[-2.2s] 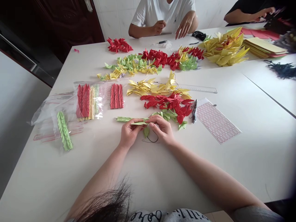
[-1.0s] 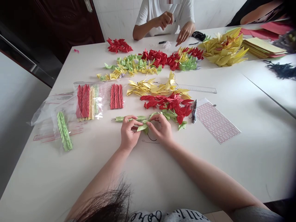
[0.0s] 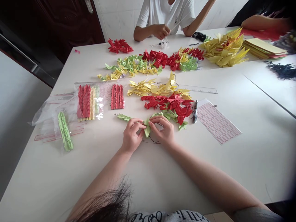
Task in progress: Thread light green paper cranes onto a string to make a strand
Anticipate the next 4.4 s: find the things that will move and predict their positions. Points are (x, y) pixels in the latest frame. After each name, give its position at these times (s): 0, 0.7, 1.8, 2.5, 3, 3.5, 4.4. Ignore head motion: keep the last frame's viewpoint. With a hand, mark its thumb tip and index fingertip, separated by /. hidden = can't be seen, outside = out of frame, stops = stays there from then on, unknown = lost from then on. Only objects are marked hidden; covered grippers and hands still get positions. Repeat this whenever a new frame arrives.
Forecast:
left hand: (143, 127)/(146, 128) (146, 125)/(141, 121) (144, 123)/(144, 129) (145, 126)/(142, 132) (145, 126)/(147, 130) (146, 126)/(143, 132) (148, 127)/(147, 129)
right hand: (150, 122)/(150, 125) (148, 125)/(147, 125) (146, 127)/(144, 128) (146, 128)/(146, 129) (146, 128)/(146, 129) (146, 127)/(148, 129) (147, 126)/(151, 126)

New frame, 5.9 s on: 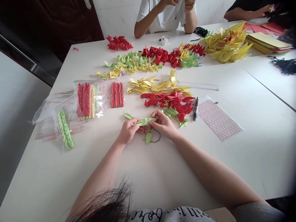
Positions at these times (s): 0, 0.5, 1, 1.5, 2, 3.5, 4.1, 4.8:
light green paper crane strand on black string: (144, 123) (144, 124) (144, 124) (143, 127) (144, 125) (146, 129) stops
left hand: (145, 125)/(148, 124) (149, 126)/(146, 127) (143, 125)/(147, 125) (149, 127)/(147, 129) (147, 124)/(144, 124) (150, 127)/(144, 131) (150, 128)/(144, 131) (148, 125)/(142, 130)
right hand: (149, 122)/(153, 118) (148, 124)/(149, 121) (148, 125)/(148, 122) (146, 123)/(145, 124) (147, 122)/(146, 125) (148, 130)/(148, 131) stops

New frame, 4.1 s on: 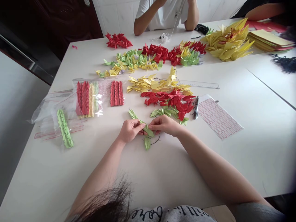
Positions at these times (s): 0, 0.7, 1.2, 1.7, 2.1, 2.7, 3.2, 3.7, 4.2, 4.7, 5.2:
left hand: (150, 126)/(144, 130) (148, 124)/(142, 129) (151, 128)/(145, 129) (146, 121)/(145, 126) (148, 123)/(146, 127) (143, 122)/(147, 125) (144, 120)/(143, 125) (145, 121)/(143, 125) (146, 120)/(144, 125) (147, 123)/(148, 125) (148, 124)/(147, 126)
right hand: (147, 129)/(149, 130) (147, 128)/(149, 131) (147, 129)/(151, 133) (148, 128)/(151, 130) (147, 127)/(151, 127) (149, 120)/(152, 123) (148, 125)/(145, 124) (147, 126)/(144, 126) (147, 127)/(142, 126) (147, 121)/(148, 122) (146, 122)/(149, 124)

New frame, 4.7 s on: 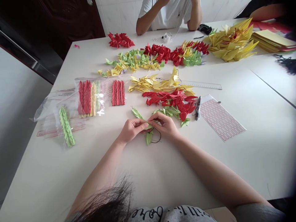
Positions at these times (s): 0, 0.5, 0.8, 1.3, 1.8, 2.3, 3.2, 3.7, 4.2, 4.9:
left hand: (149, 123)/(149, 125) (149, 124)/(148, 126) (145, 119)/(144, 125) (150, 124)/(148, 125) (149, 123)/(148, 125) (149, 122)/(149, 125) (151, 128)/(147, 130) stops
right hand: (149, 121)/(149, 122) (148, 122)/(150, 124) (148, 125)/(146, 123) (149, 121)/(150, 121) (148, 122)/(149, 123) (147, 121)/(146, 122) (147, 125)/(152, 130) (149, 128)/(152, 131) (149, 131)/(151, 132) (149, 131)/(151, 131)

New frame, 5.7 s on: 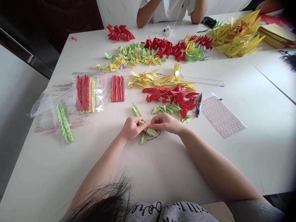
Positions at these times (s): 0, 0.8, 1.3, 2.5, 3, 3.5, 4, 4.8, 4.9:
light green paper crane strand on black string: (146, 128) (146, 123) (146, 123) (146, 120) (146, 119) (147, 121) (142, 118) (139, 117) (138, 116)
left hand: (152, 125)/(148, 127) (146, 118)/(147, 122) (145, 120)/(150, 122) (147, 117)/(146, 118) (146, 115)/(144, 119) (149, 118)/(148, 123) (142, 114)/(140, 120) (137, 112)/(133, 120) (135, 111)/(133, 119)
right hand: (148, 128)/(153, 130) (149, 119)/(152, 121) (149, 119)/(151, 120) (150, 118)/(152, 119) (149, 117)/(150, 118) (150, 118)/(149, 121) (148, 122)/(147, 115) (148, 124)/(146, 117) (147, 126)/(145, 117)

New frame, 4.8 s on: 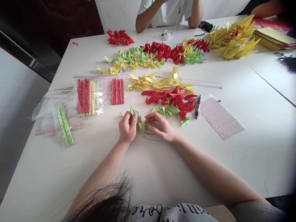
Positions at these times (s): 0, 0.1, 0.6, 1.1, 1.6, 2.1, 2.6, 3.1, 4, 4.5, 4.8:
light green paper crane strand on black string: (138, 120) (137, 118) (138, 117) (141, 115) (139, 117) (138, 116) (141, 118) (142, 118) (142, 120) (144, 123) (144, 124)
left hand: (137, 114)/(133, 122) (135, 114)/(132, 121) (138, 114)/(138, 118) (141, 115)/(139, 121) (141, 115)/(140, 122) (141, 113)/(142, 116) (148, 121)/(148, 127) (148, 120)/(147, 128) (146, 119)/(144, 126) (147, 121)/(145, 132) (149, 122)/(145, 133)
right hand: (148, 127)/(146, 120) (146, 128)/(145, 119) (151, 117)/(151, 117) (155, 115)/(155, 110) (145, 125)/(145, 125) (151, 120)/(155, 125) (150, 119)/(146, 119) (149, 120)/(150, 123) (148, 120)/(149, 124) (148, 127)/(152, 132) (148, 129)/(150, 133)

